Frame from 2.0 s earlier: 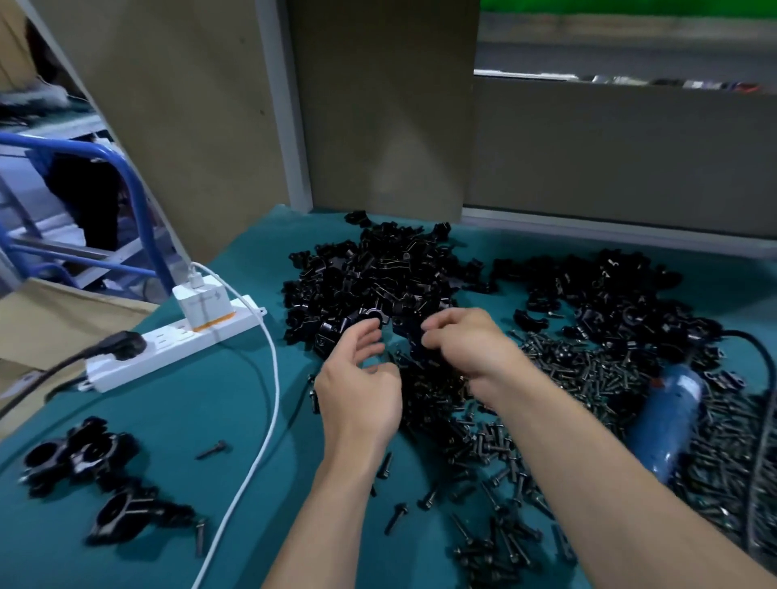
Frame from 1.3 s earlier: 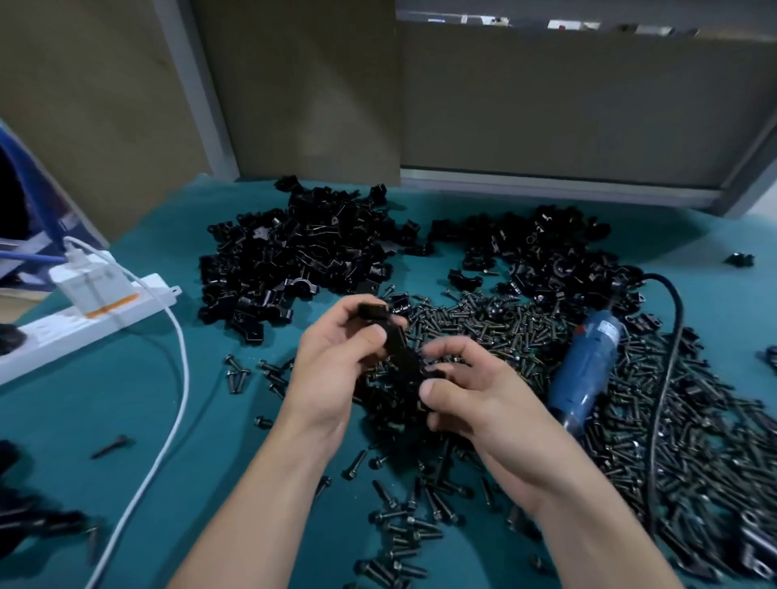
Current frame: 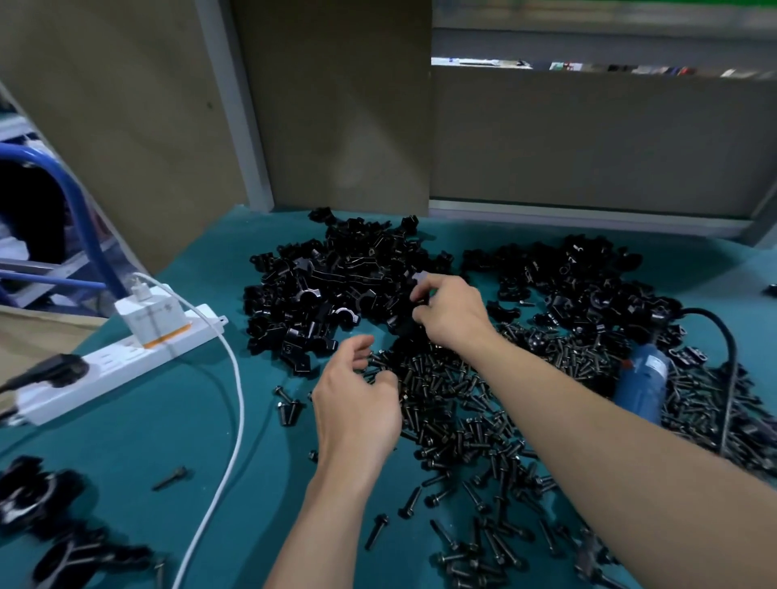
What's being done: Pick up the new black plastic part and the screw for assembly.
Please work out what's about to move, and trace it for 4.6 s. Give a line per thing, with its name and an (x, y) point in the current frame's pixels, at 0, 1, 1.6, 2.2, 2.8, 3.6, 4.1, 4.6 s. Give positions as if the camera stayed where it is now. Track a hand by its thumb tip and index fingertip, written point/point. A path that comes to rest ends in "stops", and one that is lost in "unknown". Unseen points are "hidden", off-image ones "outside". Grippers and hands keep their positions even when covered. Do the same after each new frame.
long black plastic bracket: (408, 315) (460, 373) (486, 381) (503, 389) (432, 367) (447, 381) (461, 388) (444, 385)
curved black clamp cap: hidden hidden hidden hidden hidden (518, 341) (509, 396) hidden
left hand: (380, 371)/(371, 333) (440, 354)/(461, 341) (485, 360)/(497, 357) (508, 431)/(530, 375) (446, 368)/(465, 356) (474, 385)/(479, 373) (498, 393)/(500, 379) (475, 383)/(478, 379)
right hand: (419, 307)/(413, 301) (472, 408)/(463, 386) (505, 393)/(467, 376) (520, 389)/(516, 385) (551, 308)/(535, 289) (517, 367)/(513, 322) (513, 421)/(513, 384) (582, 330)/(559, 307)

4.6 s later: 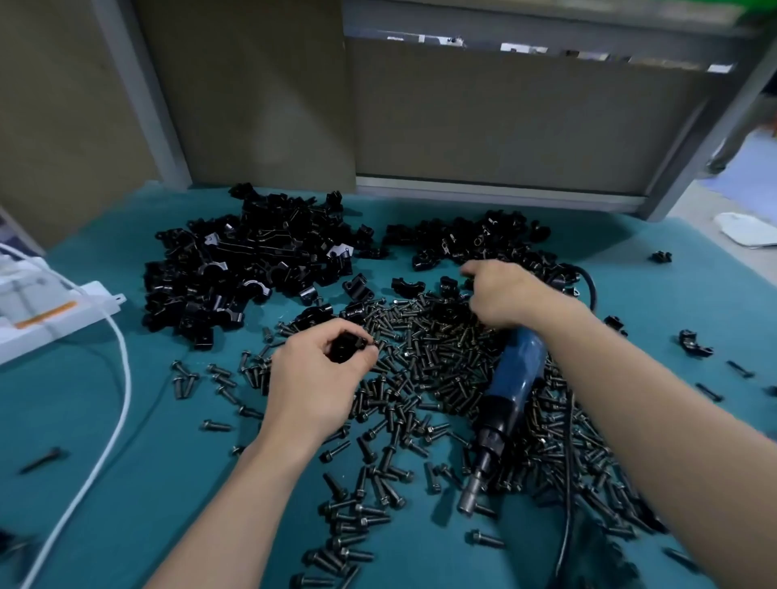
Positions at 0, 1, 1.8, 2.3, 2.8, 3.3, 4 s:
long black plastic bracket: (344, 347) (354, 347) (347, 351) (334, 345) (349, 353) (348, 343) (334, 331)
curved black clamp cap: hidden (394, 335) (394, 339) (412, 325) (388, 350) (393, 365) hidden
left hand: (375, 344)/(375, 339) (389, 354)/(385, 330) (392, 349)/(382, 344) (351, 363)/(362, 344) (366, 372)/(380, 355) (367, 352)/(382, 339) (352, 328)/(360, 320)
right hand: (485, 294)/(468, 275) (403, 325)/(394, 313) (400, 334)/(402, 328) (423, 323)/(405, 325) (379, 372)/(386, 335) (383, 378)/(377, 349) (493, 266)/(500, 244)

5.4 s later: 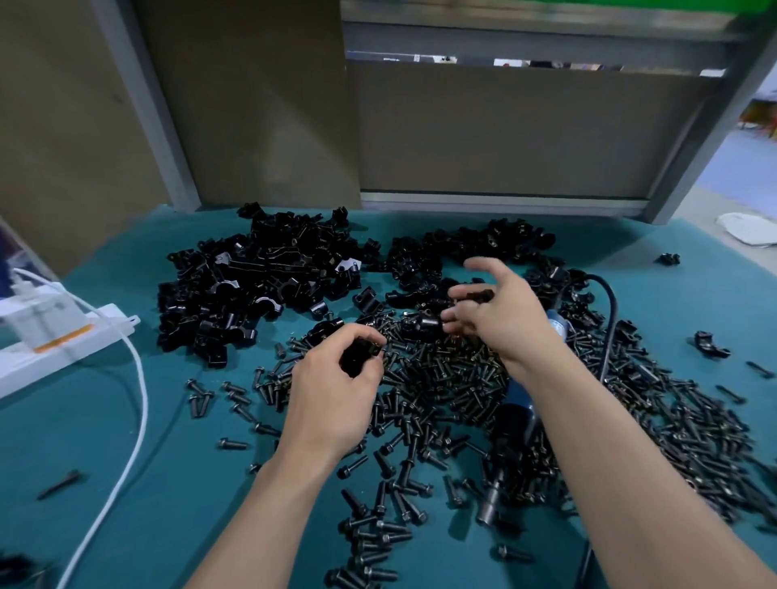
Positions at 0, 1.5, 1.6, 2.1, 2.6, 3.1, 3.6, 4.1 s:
long black plastic bracket: (357, 356) (359, 348) (362, 347) (341, 346) (332, 343) (338, 345) (364, 352) (353, 346)
curved black clamp cap: (480, 296) (403, 353) (406, 352) (413, 358) hidden hidden hidden hidden
curved black clamp cap: hidden hidden hidden hidden hidden (469, 281) (406, 355) (375, 340)
left hand: (376, 355)/(388, 342) (410, 371)/(389, 332) (414, 369)/(393, 335) (381, 349)/(377, 337) (365, 342)/(365, 329) (369, 346)/(371, 335) (409, 355)/(398, 342) (370, 339)/(378, 328)
right hand: (460, 312)/(461, 268) (409, 379)/(409, 346) (412, 377)/(410, 348) (415, 375)/(411, 342) (452, 312)/(469, 285) (467, 279)/(461, 280) (412, 362)/(404, 347) (410, 379)/(391, 346)

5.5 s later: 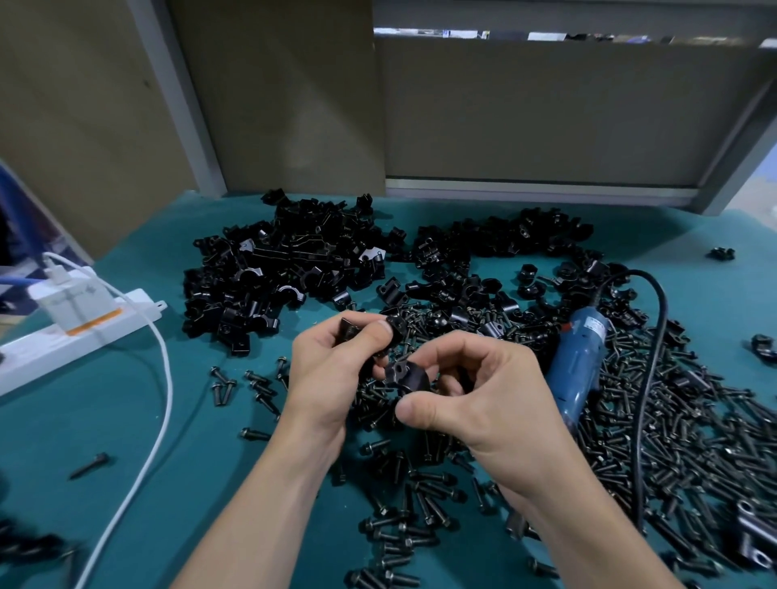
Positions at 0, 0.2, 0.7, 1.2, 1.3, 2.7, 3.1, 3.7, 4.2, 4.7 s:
long black plastic bracket: (362, 342) (365, 341) (384, 338) (394, 353) (388, 354) (397, 374) (397, 366) (384, 381) (400, 377) (403, 373)
curved black clamp cap: (407, 378) (409, 379) (419, 368) (429, 355) (427, 350) (424, 366) (413, 352) (392, 374) (411, 370) (421, 358)
left hand: (390, 325)/(389, 331) (397, 329)/(395, 332) (421, 319)/(422, 295) (431, 356)/(438, 333) (425, 353)/(430, 329) (445, 394)/(437, 403) (401, 354)/(401, 387) (384, 394)/(389, 390) (403, 398)/(427, 397) (437, 359)/(435, 386)
right hand: (382, 422)/(403, 372) (382, 419)/(405, 368) (401, 393)/(421, 361) (426, 372)/(432, 340) (437, 359)/(428, 332) (436, 351)/(422, 344) (427, 367)/(421, 346) (395, 390)/(399, 368) (394, 393)/(397, 348) (422, 378)/(411, 338)

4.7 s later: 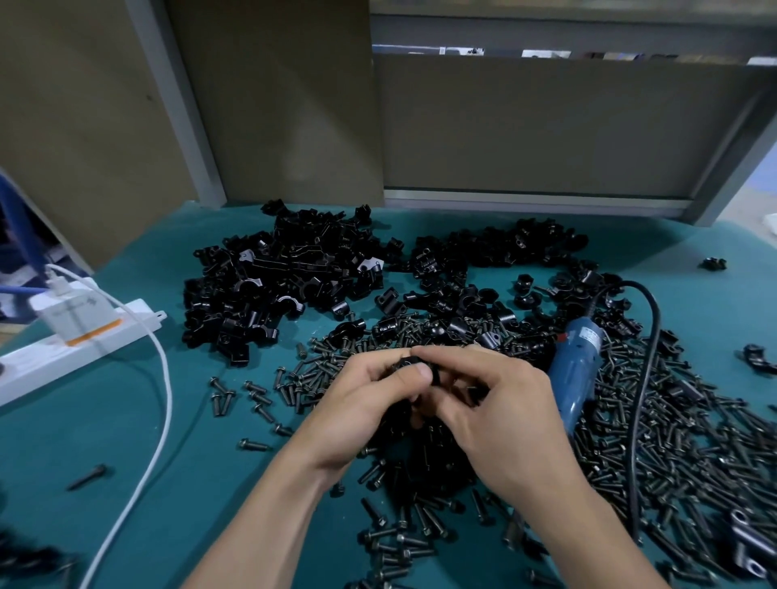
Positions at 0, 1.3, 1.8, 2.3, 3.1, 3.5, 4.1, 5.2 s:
long black plastic bracket: (401, 384) (383, 350) (378, 369) (381, 377) (389, 374) (411, 382) (393, 355) (351, 341)
curved black clamp cap: hidden hidden (389, 336) (395, 353) (408, 347) (419, 356) (441, 346) hidden
left hand: (435, 371)/(433, 397) (354, 326)/(397, 339) (371, 326)/(395, 357) (382, 336)/(427, 358) (379, 327)/(432, 346) (431, 385)/(438, 374) (414, 359)/(423, 352) (372, 339)/(379, 329)
right hand: (420, 389)/(409, 350) (476, 288)/(473, 299) (401, 351)/(388, 322) (398, 373)/(407, 334) (409, 370)/(427, 354) (424, 371)/(431, 355) (447, 338)/(433, 345) (447, 272)/(481, 247)

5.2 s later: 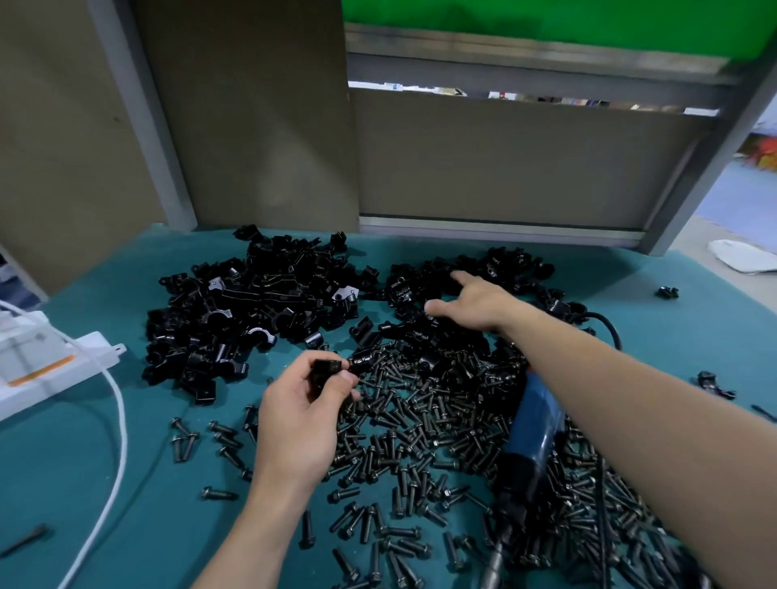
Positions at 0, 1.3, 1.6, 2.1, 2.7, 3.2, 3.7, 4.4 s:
long black plastic bracket: (324, 376) (352, 375) (340, 385) (366, 392) (366, 407) (369, 408) (369, 398) (351, 382)
curved black clamp cap: hidden (417, 380) (404, 398) (398, 396) (397, 400) (389, 400) (389, 401) (361, 370)
left hand: (346, 374)/(352, 364) (379, 378)/(386, 368) (374, 401)/(374, 381) (384, 406)/(398, 379) (377, 441)/(392, 426) (385, 451)/(402, 424) (372, 449)/(393, 396) (359, 368)/(370, 349)
right hand: (422, 302)/(454, 276) (424, 357)/(401, 355) (405, 409)/(387, 373) (405, 399)/(401, 384) (391, 426)/(393, 377) (383, 425)/(383, 376) (375, 432)/(384, 381) (423, 421)/(413, 413)

